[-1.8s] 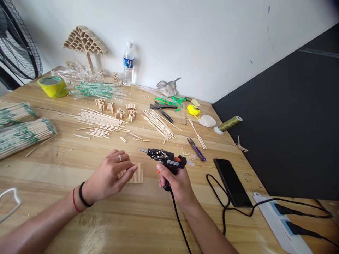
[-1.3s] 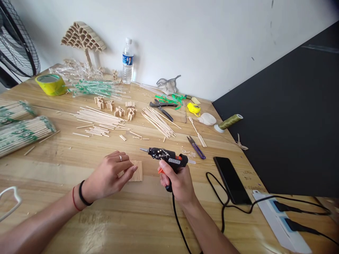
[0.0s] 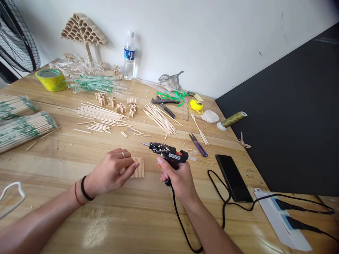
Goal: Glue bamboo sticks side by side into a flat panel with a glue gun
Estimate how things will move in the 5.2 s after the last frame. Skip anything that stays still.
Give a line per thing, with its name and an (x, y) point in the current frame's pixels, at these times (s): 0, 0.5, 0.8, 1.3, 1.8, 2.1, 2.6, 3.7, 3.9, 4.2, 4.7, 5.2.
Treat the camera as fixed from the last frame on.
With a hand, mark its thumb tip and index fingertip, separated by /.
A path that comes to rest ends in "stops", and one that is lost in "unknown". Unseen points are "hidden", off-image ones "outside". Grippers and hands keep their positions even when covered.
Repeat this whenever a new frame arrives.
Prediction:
black hot glue gun: (170, 154) (168, 155) (168, 154) (168, 151) (168, 151) (166, 152) (163, 153) stops
right hand: (157, 157)/(160, 168) (158, 159)/(157, 169) (162, 157)/(157, 167) (169, 153)/(163, 167) (169, 154)/(161, 167) (166, 154)/(159, 168) (163, 156)/(156, 168) (163, 156)/(153, 170) (165, 154)/(154, 170) (163, 158)/(155, 169) (162, 155)/(156, 171) (159, 161)/(153, 167)

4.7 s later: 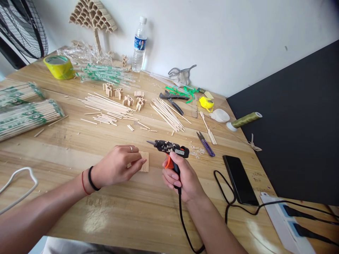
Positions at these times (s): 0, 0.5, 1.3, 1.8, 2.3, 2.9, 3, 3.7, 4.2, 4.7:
black hot glue gun: (172, 150) (172, 149) (171, 145) (169, 147) (165, 151) (158, 157) (151, 147) (140, 138) (131, 132) (137, 143)
purple thread snips: (206, 144) (206, 144) (206, 144) (206, 144) (206, 144) (206, 144) (206, 144) (209, 137) (153, 159) (148, 171)
left hand: (145, 158)/(134, 170) (145, 159)/(134, 170) (145, 159)/(135, 172) (145, 157)/(129, 170) (142, 155)/(131, 168) (158, 179)/(161, 175) (152, 170)/(156, 168) (148, 156)/(148, 157) (148, 153)/(145, 149) (156, 162)/(147, 166)
right hand: (171, 150)/(163, 165) (168, 156)/(160, 161) (162, 168)/(158, 148) (158, 168)/(155, 150) (159, 165)/(152, 154) (156, 172)/(140, 155) (159, 167)/(148, 149) (211, 138)/(210, 140) (153, 163)/(149, 159) (151, 164)/(144, 164)

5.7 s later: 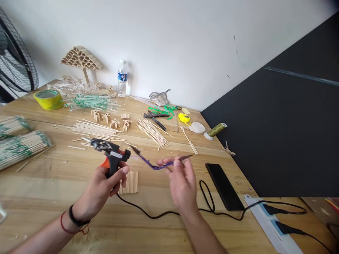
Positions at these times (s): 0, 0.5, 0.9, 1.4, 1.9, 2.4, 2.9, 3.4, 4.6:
black hot glue gun: (114, 155) (137, 171) (137, 176) (136, 174) (137, 176) stops
purple thread snips: (158, 167) (166, 165) (159, 170) (159, 172) (163, 172) (164, 174) (165, 174) (165, 175) (163, 177)
left hand: (130, 166)/(125, 175) (137, 181)/(138, 187) (137, 187)/(133, 190) (141, 183)/(136, 187) (140, 182)/(135, 194) (139, 180)/(132, 194) (141, 185)/(133, 196) (141, 186)/(133, 197) (140, 183)/(130, 189)
right hand: (177, 159)/(174, 160) (159, 173)/(155, 176) (149, 176)/(148, 176) (150, 178)/(146, 182) (145, 179)/(147, 188) (145, 179)/(147, 189) (147, 177)/(147, 188) (147, 176)/(147, 185) (151, 175)/(152, 179)

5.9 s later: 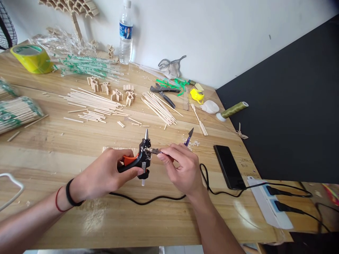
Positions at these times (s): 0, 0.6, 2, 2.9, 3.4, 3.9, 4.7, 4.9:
black hot glue gun: (144, 159) (145, 162) (145, 166) (146, 165) (141, 171) (139, 172) (138, 169) (139, 167)
purple thread snips: (177, 151) (178, 152) (177, 155) (187, 153) (174, 157) (174, 158) (173, 156) (174, 155)
left hand: (146, 168)/(134, 174) (146, 172)/(132, 177) (145, 176)/(139, 175) (144, 171)/(139, 173) (131, 184)/(139, 180) (136, 182)/(133, 183) (131, 181)/(134, 180) (129, 180)/(135, 178)
right hand: (160, 152)/(157, 158) (162, 151)/(159, 156) (165, 155)/(163, 162) (175, 149)/(170, 153) (166, 158)/(164, 166) (164, 160)/(163, 169) (163, 155)/(160, 163) (162, 154)/(158, 159)

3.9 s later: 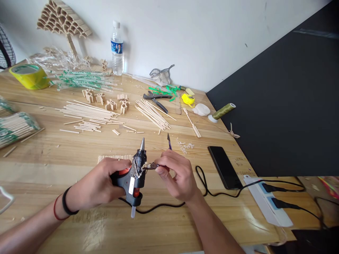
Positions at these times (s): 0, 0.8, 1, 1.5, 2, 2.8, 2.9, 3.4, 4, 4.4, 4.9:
black hot glue gun: (134, 179) (133, 176) (134, 174) (133, 176) (132, 181) (122, 174) (123, 176) (123, 176) (120, 169) (121, 170) (123, 172)
purple thread snips: (165, 163) (165, 161) (165, 159) (173, 158) (165, 162) (161, 170) (159, 171) (163, 169) (170, 163) (160, 170) (166, 167)
left hand: (131, 189)/(128, 191) (127, 189)/(129, 188) (125, 188)/(130, 186) (126, 189)/(129, 189) (124, 181)/(130, 183) (142, 186)/(139, 187) (144, 190)/(138, 190) (144, 193)/(135, 190) (140, 181)/(134, 182) (141, 182)/(135, 183) (143, 183)/(138, 183)
right hand: (156, 166)/(156, 174) (155, 161)/(153, 168) (154, 160)/(151, 165) (164, 157)/(158, 161) (158, 162)/(155, 170) (151, 172)/(151, 180) (149, 173)/(150, 182) (151, 168)/(152, 178) (161, 160)/(159, 169) (149, 169)/(148, 178) (156, 164)/(154, 172)

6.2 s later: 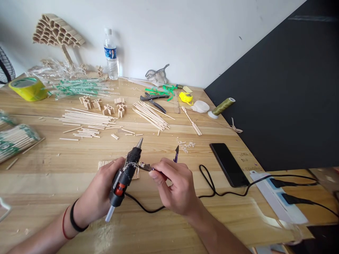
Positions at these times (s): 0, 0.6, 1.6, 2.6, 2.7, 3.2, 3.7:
black hot glue gun: (124, 176) (125, 175) (127, 181) (112, 160) (112, 158) (118, 155) (129, 158)
purple thread snips: (165, 171) (166, 169) (166, 167) (171, 161) (170, 161) (161, 169) (161, 171)
left hand: (126, 181)/(130, 178) (127, 178)/(127, 176) (126, 183)/(132, 180) (129, 172)/(119, 183) (124, 168)/(122, 180) (127, 166)/(130, 173) (135, 176)/(143, 179)
right hand: (153, 170)/(152, 178) (154, 166)/(153, 175) (156, 165)/(153, 174) (163, 156)/(159, 163) (160, 159)/(156, 165) (149, 167)/(145, 171) (147, 168)/(144, 177)

